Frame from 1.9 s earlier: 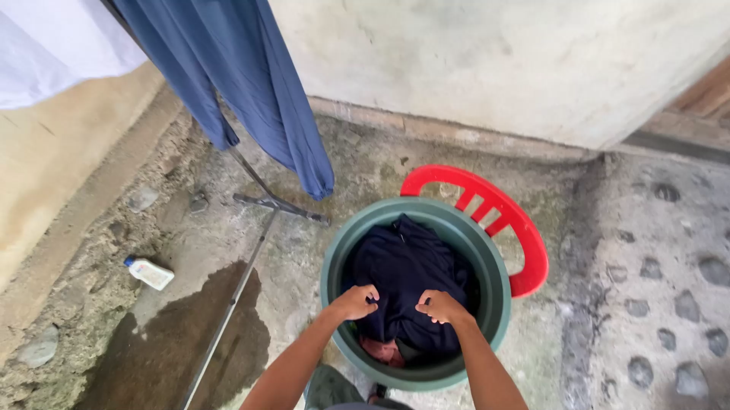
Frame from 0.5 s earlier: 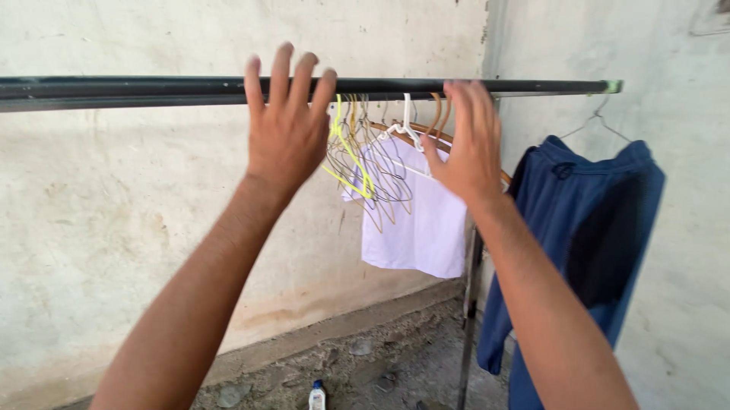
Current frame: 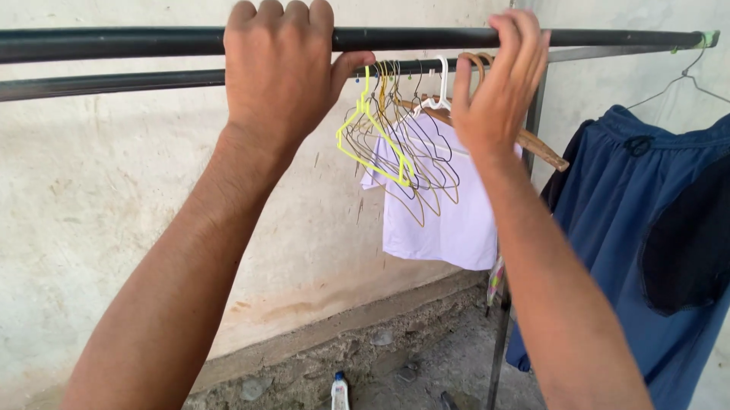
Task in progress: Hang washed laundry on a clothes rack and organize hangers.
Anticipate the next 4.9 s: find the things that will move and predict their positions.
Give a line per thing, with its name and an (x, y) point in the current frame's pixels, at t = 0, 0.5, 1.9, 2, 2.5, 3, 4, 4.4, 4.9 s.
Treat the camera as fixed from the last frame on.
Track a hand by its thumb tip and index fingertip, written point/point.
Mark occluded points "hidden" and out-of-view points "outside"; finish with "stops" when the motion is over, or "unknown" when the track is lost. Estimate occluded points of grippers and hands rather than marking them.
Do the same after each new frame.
neon yellow plastic hanger: (374, 139) (374, 139) (393, 148) (403, 148) (451, 185) (623, 327) outside outside outside
left hand: (370, 57)/(306, 40) (385, 57)/(324, 31) (366, 43)/(325, 19) (366, 49)/(326, 41) (370, 76)/(363, 35) (501, 265)/(519, 230) outside outside outside
right hand: (461, 67)/(486, 32) (385, 140)/(386, 121) (392, 120)/(400, 121) (401, 124)/(410, 121) (452, 139)/(464, 144) (592, 269)/(598, 287) outside outside outside

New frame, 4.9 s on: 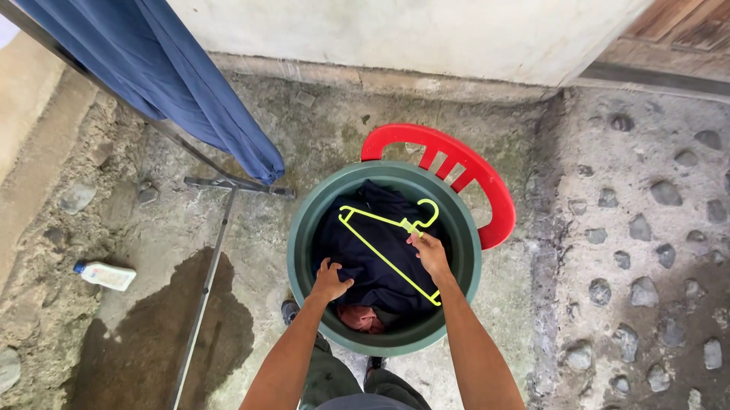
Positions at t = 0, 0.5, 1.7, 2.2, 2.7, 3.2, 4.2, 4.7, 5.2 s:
neon yellow plastic hanger: (396, 241) (380, 251) (427, 226) (411, 235) (415, 216) (392, 220) (381, 199) (433, 204) (425, 205)
navy polo shirt: (376, 260) (379, 244) (383, 259) (374, 257) (377, 249) (367, 251) (360, 237) (363, 218) (375, 248)
left hand: (352, 282)/(339, 265) (348, 252)/(331, 239) (354, 285)/(349, 274) (353, 250)/(336, 231) (351, 237)/(348, 232) (332, 227)/(335, 219) (334, 202)/(329, 192) (301, 178)/(304, 176) (342, 263)/(328, 235)
right hand: (413, 233)/(408, 241) (392, 243)/(388, 251) (447, 233)/(439, 241) (397, 251)/(402, 245) (401, 242)/(413, 238) (381, 238)/(393, 226) (379, 223)/(377, 208) (396, 167)/(390, 160) (417, 215)/(430, 202)

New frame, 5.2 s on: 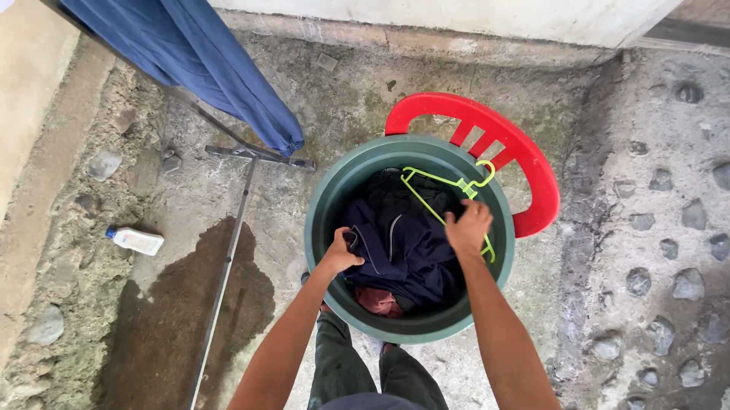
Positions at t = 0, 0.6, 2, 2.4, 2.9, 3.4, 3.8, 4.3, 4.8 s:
neon yellow plastic hanger: (456, 203) (431, 212) (473, 238) (446, 221) (470, 212) (464, 217) (471, 210) (446, 215) (417, 178)
navy polo shirt: (399, 251) (397, 256) (382, 238) (393, 259) (392, 239) (389, 240) (392, 235) (388, 246) (382, 230)
left hand: (363, 261)/(349, 229) (370, 226)/(369, 218) (343, 168)/(350, 153) (415, 239)/(430, 198) (330, 179)/(343, 162) (356, 188)/(358, 179) (350, 179)/(352, 171) (390, 199)/(387, 185) (365, 173)/(356, 166)
right hand: (447, 214)/(463, 201) (412, 223)/(428, 215) (473, 228)/(465, 220) (425, 209)/(437, 169) (447, 200)/(448, 197) (451, 199)/(452, 194) (451, 189)/(454, 181) (445, 195)/(439, 176) (405, 227)/(423, 185)

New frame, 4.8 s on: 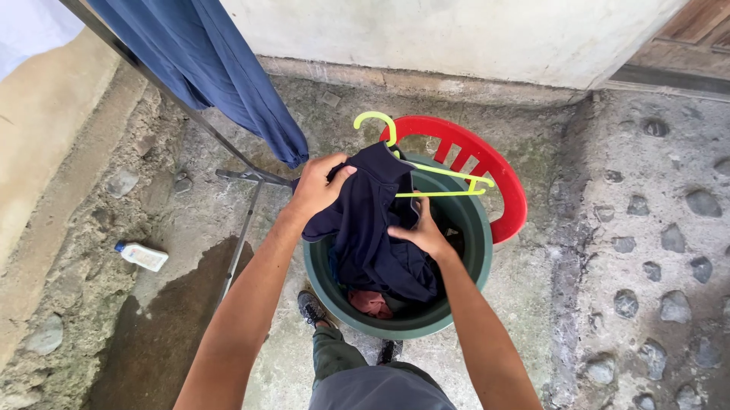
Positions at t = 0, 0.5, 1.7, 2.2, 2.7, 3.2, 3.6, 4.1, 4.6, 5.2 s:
neon yellow plastic hanger: (399, 171) (376, 175) (379, 50) (366, 44) (309, 63) outside outside outside outside outside
navy polo shirt: (371, 225) (372, 230) (386, 184) (370, 158) (341, 214) (207, 192) (70, 90) outside outside outside
left hand: (354, 168)/(347, 163) (330, 173)/(323, 169) (314, 50)/(300, 38) (272, 59)/(260, 53) (207, 59)/(195, 51) outside outside outside outside outside
right hand: (392, 227)/(408, 190) (444, 180)/(440, 179) (429, 54)/(450, 34) (421, 69)/(438, 30) (384, 59)/(400, 35) outside outside outside outside outside

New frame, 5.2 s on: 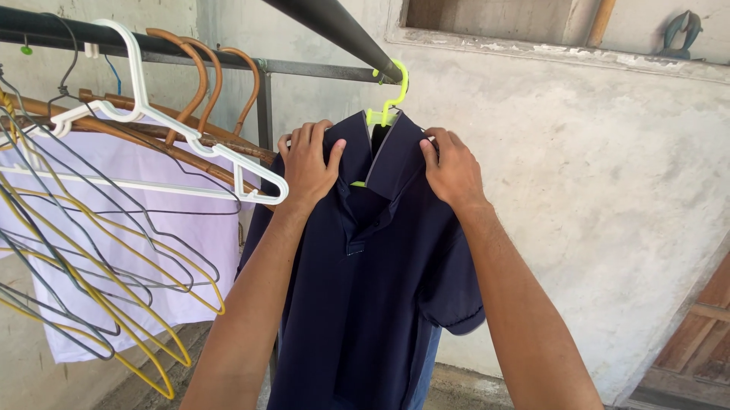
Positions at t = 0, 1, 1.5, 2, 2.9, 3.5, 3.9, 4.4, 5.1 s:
neon yellow plastic hanger: (376, 141) (383, 139) (388, 139) (397, 131) stops
navy polo shirt: (359, 279) (370, 271) (375, 258) (380, 246) (373, 258) (377, 248) (373, 249) (369, 255) (371, 262)
left hand: (342, 142)/(330, 125) (323, 140)/(313, 131) (302, 132)/(307, 138) (325, 112)/(330, 115) (358, 91)/(350, 98) (346, 106)/(348, 109) (379, 119)/(366, 113) (364, 132)/(341, 128) (302, 146)/(295, 148)
right hand: (423, 143)/(429, 137) (428, 147)/(441, 149) (458, 142)/(454, 142) (455, 127)/(454, 122) (432, 107)/(438, 119) (453, 116)/(450, 121) (419, 142)/(435, 129) (425, 128)/(434, 131) (461, 174)/(463, 167)

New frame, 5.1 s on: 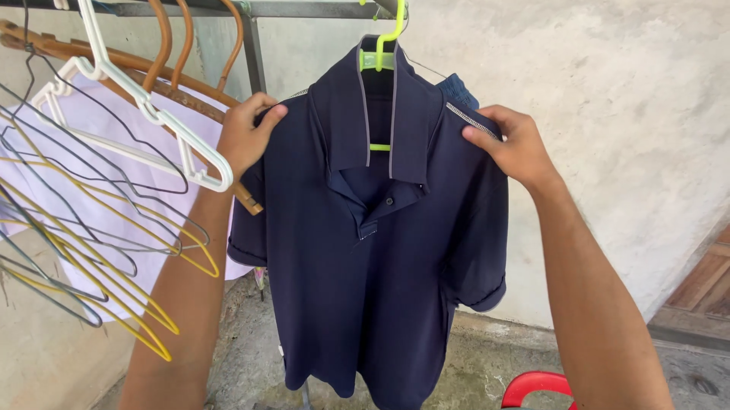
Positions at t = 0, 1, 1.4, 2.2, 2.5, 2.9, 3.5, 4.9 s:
navy polo shirt: (367, 233) (373, 219) (364, 226) (370, 221) (370, 214) (355, 213) (342, 228) (364, 234)
left hand: (285, 108)/(278, 111) (266, 105)/(266, 101) (271, 98)/(265, 93) (301, 146)/(255, 111) (295, 188)/(284, 177) (293, 261)/(275, 238) (286, 294)/(264, 276) outside
right hand: (465, 132)/(468, 124) (495, 116)/(491, 108) (474, 115)/(470, 126) (450, 178)/(456, 169) (448, 208)/(447, 209) (417, 265)/(433, 243) (415, 297)/(432, 279) (81, 82)/(149, 77)

